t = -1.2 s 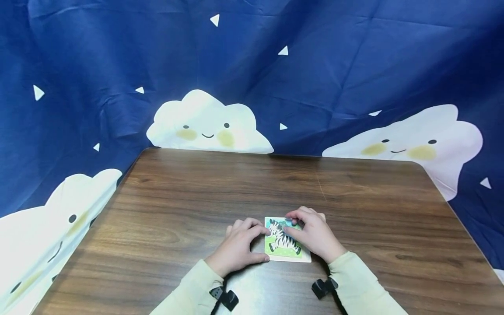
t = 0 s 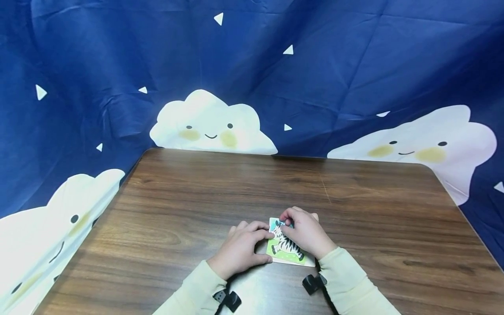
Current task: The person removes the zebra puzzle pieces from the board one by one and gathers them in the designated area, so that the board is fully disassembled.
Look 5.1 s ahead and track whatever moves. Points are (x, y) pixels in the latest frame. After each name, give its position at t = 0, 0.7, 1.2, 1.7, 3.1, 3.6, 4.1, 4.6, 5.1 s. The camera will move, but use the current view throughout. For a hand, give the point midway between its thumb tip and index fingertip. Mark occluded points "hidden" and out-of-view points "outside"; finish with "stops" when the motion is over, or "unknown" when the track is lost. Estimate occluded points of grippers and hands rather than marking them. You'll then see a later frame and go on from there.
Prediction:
blue corner puzzle piece with zebra head: (276, 225) (276, 224) (275, 225) (275, 224) (318, 209) (324, 211) (343, 205) (353, 201) (355, 201)
right hand: (287, 224) (287, 222) (286, 222) (285, 222) (327, 202) (333, 203) (351, 197) (361, 193) (364, 193)

